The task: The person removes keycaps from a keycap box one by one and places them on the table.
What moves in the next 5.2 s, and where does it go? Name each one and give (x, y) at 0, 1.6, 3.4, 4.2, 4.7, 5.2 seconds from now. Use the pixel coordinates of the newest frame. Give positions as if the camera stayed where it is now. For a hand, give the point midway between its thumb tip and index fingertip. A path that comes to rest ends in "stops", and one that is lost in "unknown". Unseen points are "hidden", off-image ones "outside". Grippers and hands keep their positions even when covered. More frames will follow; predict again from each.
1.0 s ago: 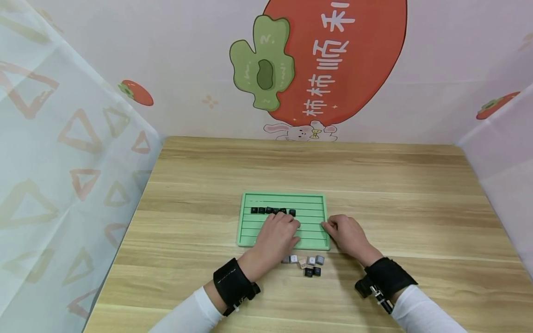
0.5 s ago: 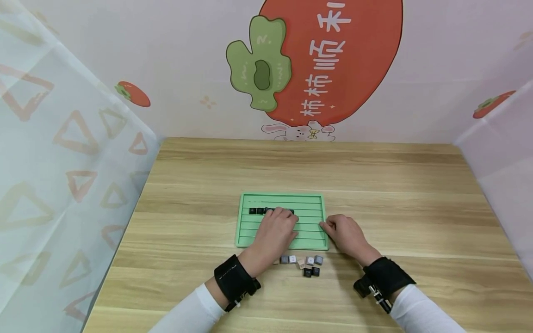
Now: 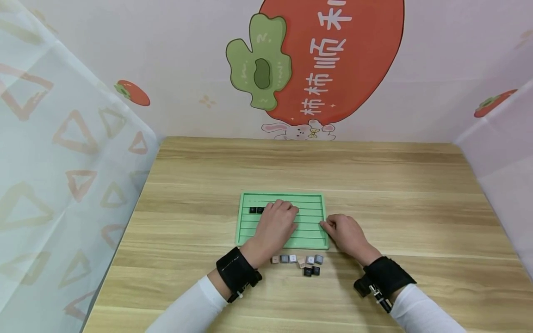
black keycap: hidden hidden (293, 230) (292, 239) (292, 244) (294, 250)
left hand: (294, 220) (288, 212) (291, 233) (289, 240) (290, 246) (292, 252)

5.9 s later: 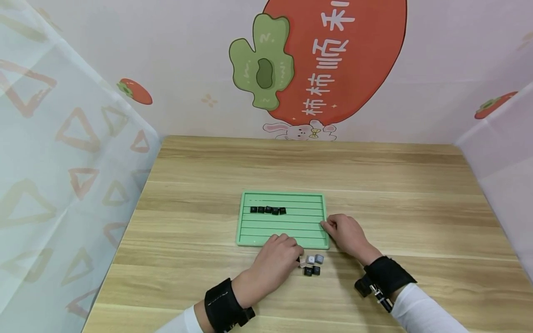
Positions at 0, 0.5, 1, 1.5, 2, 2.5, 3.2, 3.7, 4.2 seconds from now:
left hand: (297, 261) (299, 273) (298, 275) (297, 273) (296, 272) (298, 271) (288, 240) (285, 230) (281, 224)

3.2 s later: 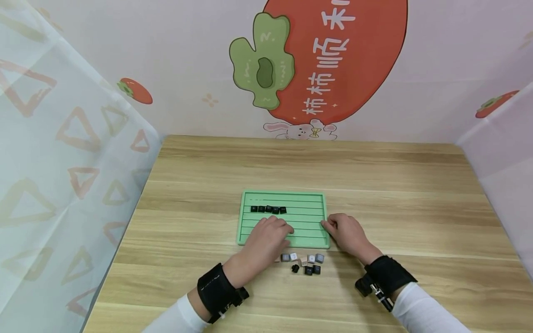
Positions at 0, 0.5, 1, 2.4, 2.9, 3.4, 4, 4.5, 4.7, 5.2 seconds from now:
black keycap: (283, 210) (283, 210) (283, 210) (283, 210) (283, 210) (284, 209) (287, 210) (288, 213) (288, 216) (288, 222)
left hand: (288, 239) (285, 230) (282, 224) (280, 210) (283, 209) (284, 210) (286, 213) (288, 218) (288, 219) (288, 225)

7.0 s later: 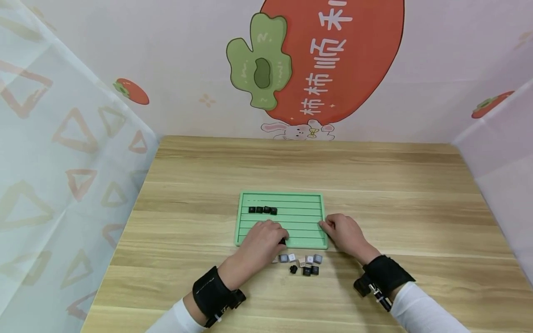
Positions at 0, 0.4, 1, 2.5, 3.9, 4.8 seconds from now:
black keycap: (282, 241) (283, 251) (284, 260) hidden (286, 270) (286, 270)
left hand: (284, 245) (284, 255) (285, 266) (284, 273) (285, 248) (272, 225)

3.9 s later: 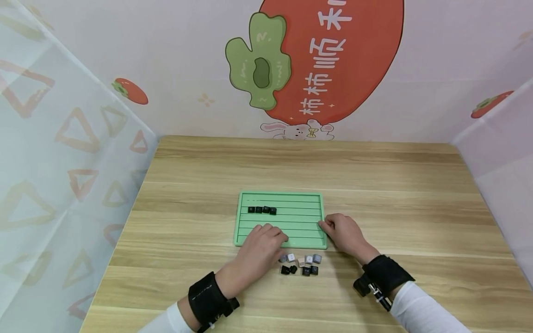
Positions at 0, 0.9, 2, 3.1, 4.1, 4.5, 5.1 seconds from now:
black keycap: (273, 211) (273, 211) (274, 211) (275, 213) (277, 218) (276, 222) (274, 231)
left hand: (284, 248) (271, 225) (273, 213) (269, 212) (273, 221) (272, 225) (271, 233)

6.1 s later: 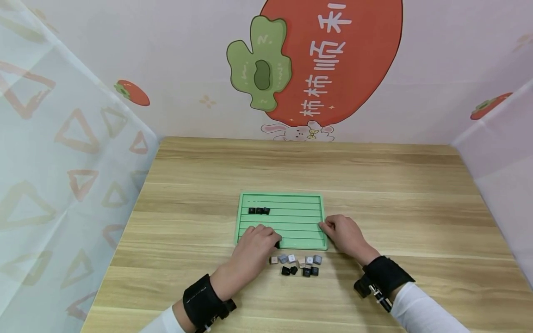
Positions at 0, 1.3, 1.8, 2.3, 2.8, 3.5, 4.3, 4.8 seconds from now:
black keycap: (277, 245) (278, 261) (276, 263) (276, 268) stops
left hand: (274, 246) (277, 264) (275, 265) (275, 270) (275, 271) (276, 270) (269, 254) (266, 238)

